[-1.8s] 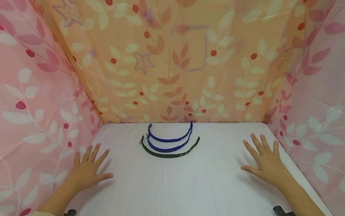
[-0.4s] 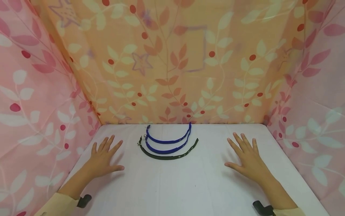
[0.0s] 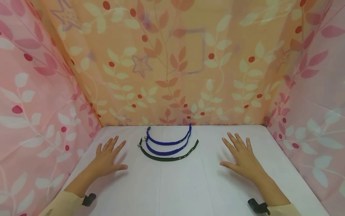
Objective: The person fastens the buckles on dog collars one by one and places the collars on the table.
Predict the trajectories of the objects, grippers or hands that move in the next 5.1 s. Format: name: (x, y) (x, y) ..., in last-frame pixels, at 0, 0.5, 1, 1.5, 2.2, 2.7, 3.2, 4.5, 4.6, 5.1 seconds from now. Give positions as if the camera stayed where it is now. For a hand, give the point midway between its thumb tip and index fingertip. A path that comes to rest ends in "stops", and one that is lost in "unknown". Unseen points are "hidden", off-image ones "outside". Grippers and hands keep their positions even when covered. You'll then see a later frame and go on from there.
left hand: (125, 155) (128, 152) (129, 149) (131, 145) (136, 143) (138, 144) (140, 145) (133, 154) (133, 154) (131, 151)
right hand: (222, 153) (215, 150) (209, 146) (202, 144) (199, 142) (197, 142) (195, 144) (201, 151) (201, 151) (204, 150)

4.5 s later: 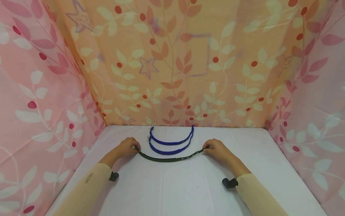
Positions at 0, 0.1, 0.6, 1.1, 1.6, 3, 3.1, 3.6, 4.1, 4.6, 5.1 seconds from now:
dark green dog collar: (170, 160) (170, 160) (170, 157) (172, 156) (173, 154) (192, 183) (193, 182) (190, 185) (189, 186) (192, 193) (190, 179)
left hand: (137, 152) (137, 152) (135, 150) (132, 150) (131, 147) (165, 152) (167, 154) (177, 161) (182, 166) (181, 165) (170, 154)
right hand: (203, 151) (204, 151) (207, 150) (212, 149) (219, 145) (210, 148) (205, 151) (187, 166) (185, 166) (183, 170) (187, 161)

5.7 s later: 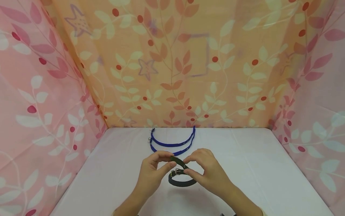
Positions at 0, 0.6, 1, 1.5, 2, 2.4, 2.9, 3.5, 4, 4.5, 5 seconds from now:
dark green dog collar: (183, 184) (189, 186) (185, 186) (179, 178) (176, 181) (176, 183) (181, 184) (185, 182) (187, 181) (188, 184) (185, 187)
left hand: (174, 160) (185, 169) (185, 169) (180, 164) (180, 166) (181, 169) (182, 169) (178, 165) (169, 157) (181, 165) (181, 166)
right hand: (184, 168) (189, 163) (193, 159) (196, 158) (195, 167) (191, 168) (186, 171) (186, 166) (188, 166) (190, 161) (187, 164)

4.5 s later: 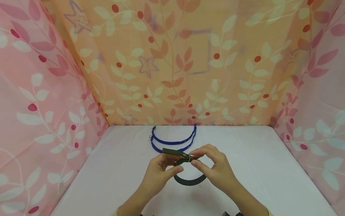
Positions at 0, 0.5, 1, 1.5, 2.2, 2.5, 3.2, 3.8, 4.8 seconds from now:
dark green dog collar: (189, 182) (186, 185) (185, 185) (184, 185) (180, 182) (180, 184) (181, 178) (183, 169) (186, 158)
left hand: (182, 164) (183, 164) (187, 169) (182, 164) (182, 165) (182, 166) (182, 166) (176, 163) (175, 158)
right hand: (191, 160) (188, 163) (191, 162) (189, 163) (190, 164) (193, 166) (189, 166) (192, 168) (201, 159)

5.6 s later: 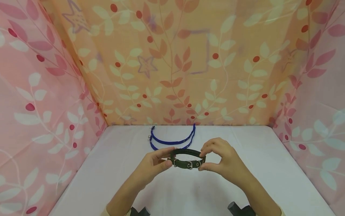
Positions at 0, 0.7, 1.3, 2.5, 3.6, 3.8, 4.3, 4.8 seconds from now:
dark green dog collar: (186, 158) (187, 156) (170, 153) (148, 160) (148, 164) stops
left hand: (174, 156) (175, 155) (158, 151) (137, 159) (137, 164) (137, 165) (137, 157) (146, 143)
right hand: (199, 164) (200, 156) (182, 151) (156, 159) (157, 165) (160, 164) (173, 156) (187, 144)

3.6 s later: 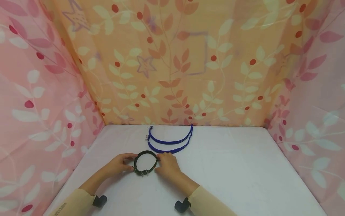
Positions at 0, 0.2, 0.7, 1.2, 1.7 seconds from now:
left hand: (134, 163) (135, 164) (135, 156) (144, 143) (146, 139)
right hand: (155, 164) (158, 163) (171, 155) (185, 144) (191, 135)

